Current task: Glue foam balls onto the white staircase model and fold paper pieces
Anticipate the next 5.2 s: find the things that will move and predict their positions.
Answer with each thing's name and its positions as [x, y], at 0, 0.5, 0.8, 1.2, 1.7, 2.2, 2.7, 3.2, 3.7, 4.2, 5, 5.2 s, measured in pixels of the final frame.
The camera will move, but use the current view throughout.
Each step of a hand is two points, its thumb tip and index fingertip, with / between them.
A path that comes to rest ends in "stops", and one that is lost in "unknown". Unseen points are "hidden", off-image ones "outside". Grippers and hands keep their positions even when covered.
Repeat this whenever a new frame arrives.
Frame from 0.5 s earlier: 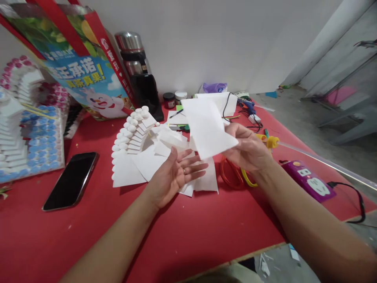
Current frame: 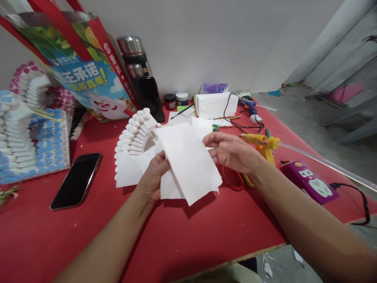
white tissue sheet: [188, 161] [196, 155] [198, 154] [198, 154] [204, 167] [202, 166] [197, 163] [191, 156] [194, 161] [196, 169] [192, 160] [188, 159]
right hand: [214, 147]/[206, 146] [206, 151]/[204, 147] [210, 153]/[209, 148] [213, 151]/[211, 146] [220, 148]/[218, 147] [220, 148]/[215, 148] [214, 147]/[208, 145] [211, 149]/[211, 146] [211, 143]/[209, 140] [206, 152]/[205, 149] [202, 158]/[204, 151] [200, 163]/[203, 157]

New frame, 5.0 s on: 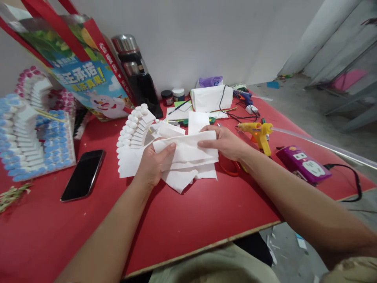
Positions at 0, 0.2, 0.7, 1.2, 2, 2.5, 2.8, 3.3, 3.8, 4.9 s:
white tissue sheet: [188, 149] [185, 149] [186, 145] [187, 145] [194, 151] [200, 153] [202, 161] [201, 163] [196, 154] [184, 142]
left hand: [178, 143]/[174, 138] [177, 142]/[174, 138] [183, 151]/[178, 140] [181, 148]/[180, 143] [176, 157]/[182, 155] [192, 166]/[186, 159] [195, 179]/[197, 171] [199, 174]/[204, 177] [196, 161]/[197, 173] [190, 147]/[196, 152]
right hand: [198, 146]/[200, 140] [196, 150]/[199, 146] [197, 147]/[193, 140] [200, 146]/[200, 147] [210, 138]/[209, 139] [213, 138]/[214, 143] [214, 142]/[214, 147] [212, 145]/[214, 151] [230, 132]/[229, 135] unknown

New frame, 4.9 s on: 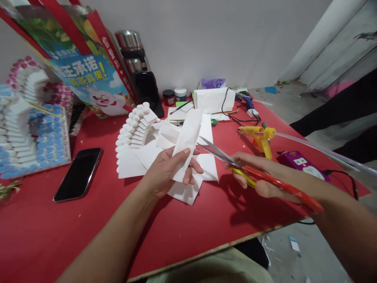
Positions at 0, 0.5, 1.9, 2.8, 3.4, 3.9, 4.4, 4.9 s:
white tissue sheet: [187, 143] [194, 147] [165, 148] [166, 152] [188, 178] stops
white tissue sheet: [206, 130] [206, 130] [206, 130] [200, 130] [201, 129] [202, 128] [201, 124] [201, 152]
scissors with red and yellow handles: hidden [234, 172] [242, 164] [241, 169] stops
left hand: [194, 149]/[200, 153] [199, 155]/[205, 163] [175, 138]/[165, 127] [160, 150]/[153, 124] [168, 150]/[175, 129] [175, 155]/[190, 143] [183, 153]/[189, 138] [185, 148]/[182, 142]

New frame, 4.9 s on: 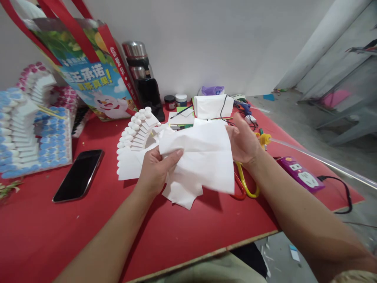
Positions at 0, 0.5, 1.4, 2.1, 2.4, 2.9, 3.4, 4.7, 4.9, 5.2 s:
white tissue sheet: [199, 156] [198, 149] [188, 138] [187, 141] [188, 140] [188, 140] [194, 156] [200, 168] [202, 159] [196, 153]
left hand: [184, 152]/[182, 146] [181, 146]/[172, 131] [173, 147]/[173, 136] [171, 144]/[169, 134] [172, 145]/[172, 135] [171, 145]/[175, 141] [172, 141]/[168, 147] [191, 165]/[185, 165] [186, 157]/[179, 156] [181, 146]/[175, 145]
right hand: [227, 115]/[208, 132] [208, 133]/[210, 108] [208, 136]/[208, 134] [207, 138]/[205, 131] [209, 136]/[207, 130] [210, 134]/[209, 133] [212, 130]/[216, 134] [207, 148]/[209, 143] [209, 141]/[212, 136] [206, 140]/[206, 135]

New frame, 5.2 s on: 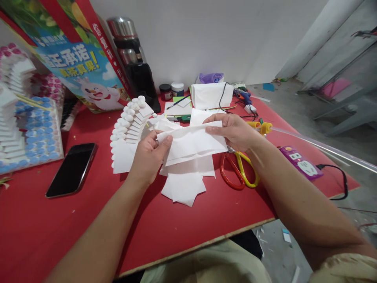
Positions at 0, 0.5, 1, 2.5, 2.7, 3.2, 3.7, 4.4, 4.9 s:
white tissue sheet: [193, 143] [191, 143] [189, 139] [201, 146] [205, 154] [206, 162] [198, 151] [190, 144] [187, 145]
scissors with red and yellow handles: [237, 165] [237, 165] [237, 165] [237, 165] [237, 165] [237, 165] [237, 165] [230, 157] [249, 155]
left hand: [177, 137]/[171, 136] [177, 137]/[172, 135] [178, 137]/[173, 138] [190, 157]/[192, 142] [194, 172]/[194, 171] [199, 183]/[208, 144] [198, 170]/[206, 145] [194, 152]/[192, 139] [192, 154]/[189, 129]
right hand: [204, 129]/[204, 125] [203, 132]/[204, 129] [204, 139]/[209, 136] [218, 127]/[220, 134] [218, 131]/[221, 139] [219, 136]/[223, 146] [214, 117]/[205, 121] [230, 164]/[233, 155] [242, 163]/[238, 154]

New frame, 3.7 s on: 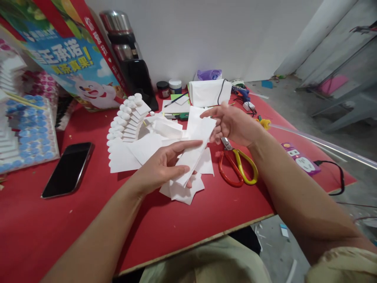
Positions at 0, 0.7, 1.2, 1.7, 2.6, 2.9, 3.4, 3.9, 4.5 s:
white tissue sheet: [196, 149] [188, 142] [185, 143] [189, 147] [193, 151] [193, 151] [192, 150] [168, 143] [184, 172]
scissors with red and yellow handles: [236, 161] [229, 154] [247, 152] [243, 158] [233, 170] [232, 169] [233, 170] [239, 158] [237, 170]
left hand: [195, 168]/[204, 142] [192, 150]/[190, 136] [190, 152]/[187, 127] [196, 157]/[192, 128] [200, 160]/[196, 133] [200, 159]/[196, 133] [198, 158]/[195, 132] [172, 140]/[164, 127] [178, 142]/[173, 119]
right hand: [212, 115]/[203, 119] [229, 161]/[231, 152] [241, 161]/[237, 151] unknown

